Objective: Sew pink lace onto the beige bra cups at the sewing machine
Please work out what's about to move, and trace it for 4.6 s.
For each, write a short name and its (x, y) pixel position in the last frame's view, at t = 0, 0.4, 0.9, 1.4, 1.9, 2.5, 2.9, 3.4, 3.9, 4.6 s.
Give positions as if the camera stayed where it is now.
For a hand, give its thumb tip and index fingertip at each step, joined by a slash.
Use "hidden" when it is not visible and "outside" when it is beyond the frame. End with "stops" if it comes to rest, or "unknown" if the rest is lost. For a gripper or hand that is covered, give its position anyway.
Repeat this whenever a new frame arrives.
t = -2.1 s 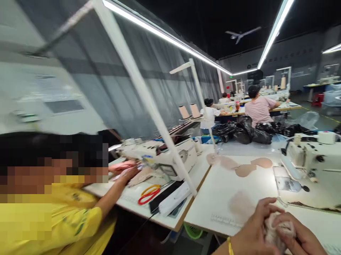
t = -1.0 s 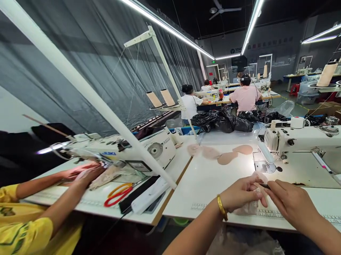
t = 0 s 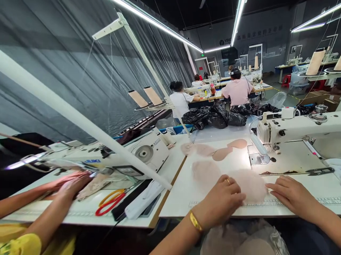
sheer pink lace piece: (249, 186) (250, 189) (244, 185) (242, 183) (241, 182) (244, 181) (248, 187) (237, 158) (254, 164) (257, 165)
beige teardrop bra cup pad: (222, 154) (222, 154) (222, 154) (222, 154) (229, 146) (226, 145) (239, 179) (238, 162) (255, 162) (257, 162)
left hand: (242, 198)/(246, 199) (243, 178)/(244, 169) (244, 167)/(236, 174) (228, 152)/(228, 150) (234, 146)/(232, 146) (229, 143)/(228, 143) (249, 175)/(248, 164) (238, 173)/(236, 172) (251, 171)/(251, 173) (258, 170)/(254, 171)
right hand: (275, 187)/(267, 183) (252, 172)/(254, 174) (253, 168)/(254, 173) (251, 167)/(250, 164) (250, 167)/(248, 166) (252, 163)/(250, 161) (251, 170)/(249, 164) (256, 171)/(250, 169) (267, 168)/(258, 170) (267, 167)/(260, 169)

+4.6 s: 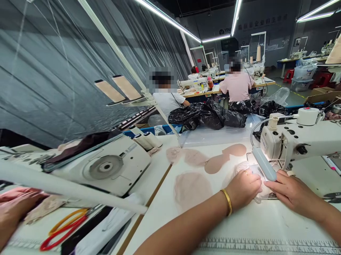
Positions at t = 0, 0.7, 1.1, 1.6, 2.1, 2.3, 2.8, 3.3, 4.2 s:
sheer pink lace piece: (261, 183) (260, 183) (258, 181) (260, 199) (263, 229) (268, 226) (268, 221) (270, 220) (280, 218)
beige teardrop bra cup pad: (264, 190) (261, 190) (269, 212) hidden hidden hidden hidden outside (271, 198)
left hand: (262, 190)/(256, 189) (259, 177)/(260, 179) (254, 165)/(266, 165) unknown
right hand: (274, 188)/(265, 189) (275, 184)/(274, 192) (270, 182)/(270, 184) unknown

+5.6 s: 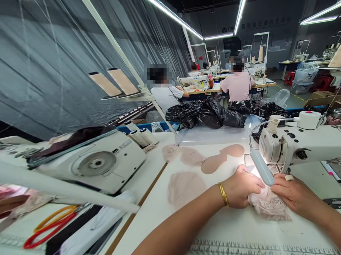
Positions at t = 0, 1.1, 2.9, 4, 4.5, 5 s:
sheer pink lace piece: (269, 204) (269, 190) (260, 222) (257, 238) (261, 239) (260, 240)
black thread snips: (332, 203) hidden hidden (272, 203) (266, 199) (265, 201)
right hand: (278, 188)/(276, 198) (283, 181)/(276, 176) unknown

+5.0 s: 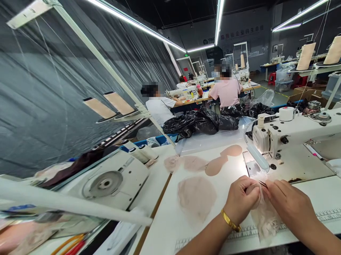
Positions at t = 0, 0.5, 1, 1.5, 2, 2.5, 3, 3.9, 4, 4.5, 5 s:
sheer pink lace piece: (265, 216) (265, 216) (266, 217) (269, 207) (273, 211) (272, 211) (273, 211) (276, 213) (276, 213) (283, 218) (281, 224)
black thread snips: (264, 185) (264, 185) (262, 184) (276, 187) (269, 187) (266, 184) (266, 183) (277, 183) (275, 188) (274, 186) (277, 190)
left hand: (255, 191)/(261, 194) (255, 190)/(263, 188) (257, 192)/(264, 194) (256, 185)/(261, 187) (256, 184)/(258, 186) (256, 185)/(258, 186) (256, 184)/(258, 186) (257, 186)/(259, 187) (256, 185)/(258, 187) (264, 192)/(263, 190) (265, 194)/(262, 195)
right hand: (268, 190)/(266, 186) (267, 189)/(267, 188) (268, 188)/(265, 185) (267, 186)/(274, 193) (269, 188)/(265, 183) (269, 186)/(266, 182) (269, 186)/(266, 182) (267, 185)/(268, 180) (268, 186)/(274, 191) (263, 189)/(270, 192) (271, 185)/(274, 191)

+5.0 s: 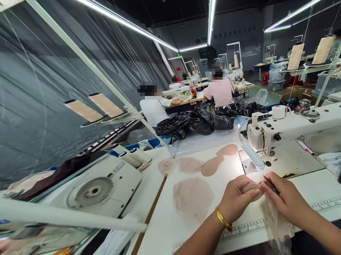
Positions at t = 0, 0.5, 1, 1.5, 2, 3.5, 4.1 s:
sheer pink lace piece: (276, 218) (276, 214) (272, 210) (273, 200) (258, 208) (247, 199) (255, 202)
beige teardrop bra cup pad: (254, 191) (256, 191) (256, 190) (264, 188) (274, 217) (263, 207) (263, 217)
black thread snips: (270, 185) (306, 195) stops
left hand: (260, 190)/(258, 191) (261, 186)/(256, 189) (261, 186)/(254, 188) (269, 203)/(268, 195) (268, 198)/(262, 196) (247, 174)/(243, 175) (261, 194)/(253, 197)
right hand: (266, 182)/(269, 186) (269, 184)/(265, 181) (268, 176)/(272, 185) (272, 173)/(274, 181) (269, 183)/(270, 193) (263, 191)/(264, 187) (275, 175)/(276, 186)

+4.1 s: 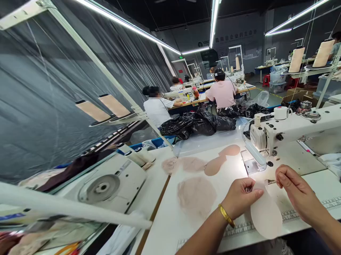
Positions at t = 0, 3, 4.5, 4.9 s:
sheer pink lace piece: (258, 200) outside (261, 216) (267, 231)
beige teardrop bra cup pad: (266, 214) outside (265, 225) (270, 246)
right hand: (278, 173)/(278, 184) outside (276, 222)/(274, 219) (272, 232)/(265, 228)

